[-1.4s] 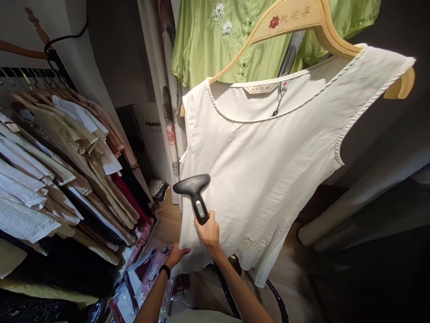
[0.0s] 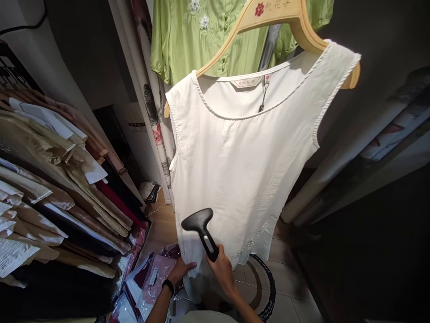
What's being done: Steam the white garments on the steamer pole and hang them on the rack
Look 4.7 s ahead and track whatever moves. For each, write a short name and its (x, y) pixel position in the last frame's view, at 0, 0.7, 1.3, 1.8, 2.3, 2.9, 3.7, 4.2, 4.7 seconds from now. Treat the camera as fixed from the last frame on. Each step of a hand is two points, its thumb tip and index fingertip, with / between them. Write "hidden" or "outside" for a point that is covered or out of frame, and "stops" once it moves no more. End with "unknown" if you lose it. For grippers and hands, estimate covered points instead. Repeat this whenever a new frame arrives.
black garment steamer head: (200, 224) (194, 177) (197, 217) (226, 190) (216, 222) (220, 178) (212, 181) (228, 148) (216, 211)
white sleeveless dress on wooden hanger: (233, 175) (231, 169) (227, 173) (229, 168) (217, 173) (213, 160) (209, 162) (204, 178) (210, 177)
left hand: (197, 263)/(196, 257) (200, 268)/(199, 260) (200, 261)/(198, 256) (197, 258)/(194, 258) (195, 254)/(192, 253) (193, 252)/(189, 252) (188, 250)/(185, 249) (191, 253)/(188, 250) (194, 254)/(189, 248)
right hand: (210, 254)/(213, 249) (200, 209)/(208, 204) (208, 246)/(211, 240) (224, 215)/(233, 215) (223, 247)/(229, 245) (223, 207)/(231, 204) (220, 209)/(226, 206) (232, 184)/(243, 182) (228, 237)/(232, 233)

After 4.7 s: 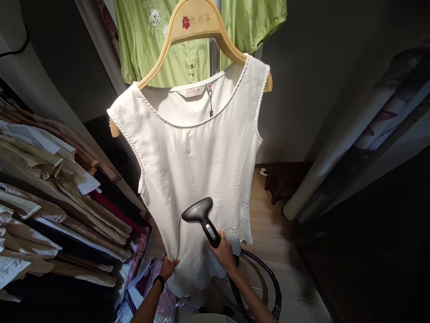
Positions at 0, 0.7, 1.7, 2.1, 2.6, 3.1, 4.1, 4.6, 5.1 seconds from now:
black garment steamer head: (200, 214) (232, 143) (221, 173) (228, 127) (223, 177) (222, 202) (207, 195) (221, 131) (214, 189)
white sleeveless dress on wooden hanger: (198, 179) (192, 182) (186, 184) (184, 183) (182, 188) (179, 186) (182, 178) (188, 191) (186, 183)
left hand: (182, 260)/(179, 254) (174, 221)/(171, 220) (167, 219)/(162, 216) (166, 219)/(162, 218) (165, 216)/(160, 214) (165, 216)/(160, 217) (169, 230)/(164, 227) (173, 248)/(169, 250) (173, 249)/(170, 253)
right hand: (210, 241)/(215, 237) (231, 180)/(243, 179) (227, 203)/(235, 201) (231, 168)/(241, 166) (230, 203)/(237, 202) (229, 228)/(234, 226) (219, 222)/(223, 216) (223, 171)/(234, 167) (224, 216)/(229, 211)

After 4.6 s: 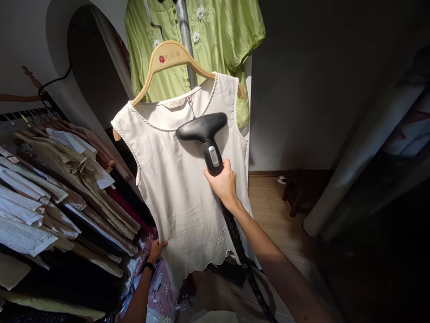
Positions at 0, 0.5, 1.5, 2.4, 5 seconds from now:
black garment steamer head: (204, 134) (208, 188) (216, 151) (220, 205) (175, 236)
white sleeveless dress on wooden hanger: (188, 190) (187, 183) (176, 189) (166, 187) (209, 169)
left hand: (170, 241)/(166, 243) (170, 241)/(167, 246) (154, 235)/(151, 242) (148, 239)/(144, 244) (169, 267)/(177, 269)
right hand: (206, 168)/(217, 164) (216, 213)/(221, 209) (221, 182)/(228, 179) (224, 232)/(226, 229) (179, 266)/(182, 262)

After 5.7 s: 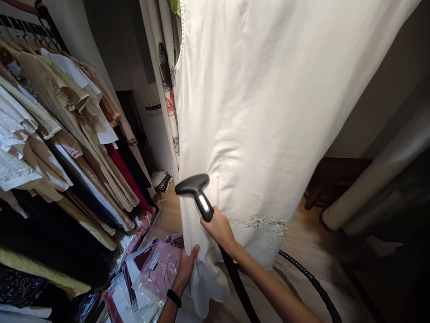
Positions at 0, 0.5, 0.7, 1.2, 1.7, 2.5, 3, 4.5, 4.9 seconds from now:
black garment steamer head: (195, 189) (210, 184) (222, 162) (220, 226) (219, 188) (196, 249) (194, 223) (204, 226) (205, 246)
white sleeveless dress on wooden hanger: (252, 121) (250, 172) (252, 183) (235, 186) (216, 178) (227, 187) (234, 189) (235, 198) (231, 198)
left hand: (197, 243)/(199, 241) (205, 258)/(203, 247) (204, 263)/(203, 252) (207, 269)/(206, 258) (197, 281)/(193, 270) (189, 280)/(188, 266) (200, 296)/(201, 282) (201, 288)/(202, 278) (197, 285)/(199, 278)
right hand: (206, 218)/(209, 214) (216, 209)/(223, 202) (224, 185)/(231, 178) (230, 253)/(234, 247) (222, 215)/(230, 205) (212, 281)/(217, 276) (203, 252)/(208, 245) (210, 253)/(216, 248) (211, 276)/(217, 275)

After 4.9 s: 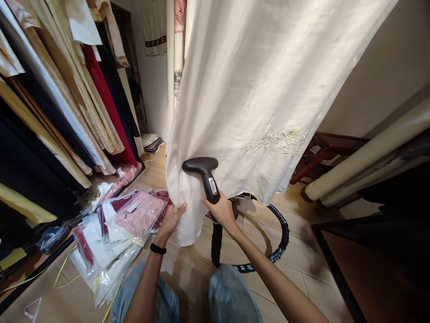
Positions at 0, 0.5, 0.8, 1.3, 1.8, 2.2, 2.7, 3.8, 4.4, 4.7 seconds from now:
black garment steamer head: (202, 170) (240, 92) (227, 122) (213, 151) (181, 177) (165, 209) (158, 200) (179, 187) (199, 156) (187, 183)
white sleeveless dress on wooden hanger: (255, 99) (255, 77) (255, 83) (250, 88) (240, 99) (230, 109) (226, 113) hidden (221, 101) (215, 95)
left hand: (187, 204)/(188, 203) (190, 210)/(190, 209) (189, 209)/(190, 206) (173, 203)/(172, 203) (159, 217)/(157, 218) (144, 218)/(140, 220) (131, 221)/(128, 222) unknown
right hand: (204, 198)/(211, 198) (230, 133)/(240, 130) (222, 154)/(230, 152) (213, 185)/(222, 185) (185, 208)/(190, 206) (172, 242)/(174, 235) (167, 234)/(169, 227) (182, 215)/(185, 208) (199, 184)/(203, 181) (187, 208)/(190, 205)

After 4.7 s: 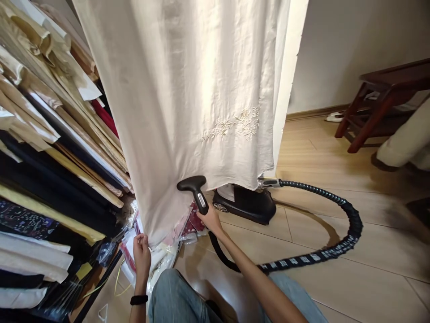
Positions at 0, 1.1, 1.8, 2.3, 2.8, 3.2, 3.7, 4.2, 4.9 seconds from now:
black garment steamer head: (193, 187) (212, 153) (210, 94) (216, 140) (189, 166) (181, 23) (218, 105) (232, 114) (245, 105)
white sleeveless dress on wooden hanger: (191, 99) (185, 95) (188, 87) (189, 82) (191, 72) (197, 79) (203, 80) (206, 57) (227, 36)
right hand: (199, 211)/(202, 208) (215, 179)/(219, 176) (217, 133)/(224, 125) (222, 170)/(226, 165) (203, 196)/(207, 190) (195, 83)/(203, 70) (229, 138)/(234, 130) (241, 146)/(247, 139) (254, 138)/(259, 130)

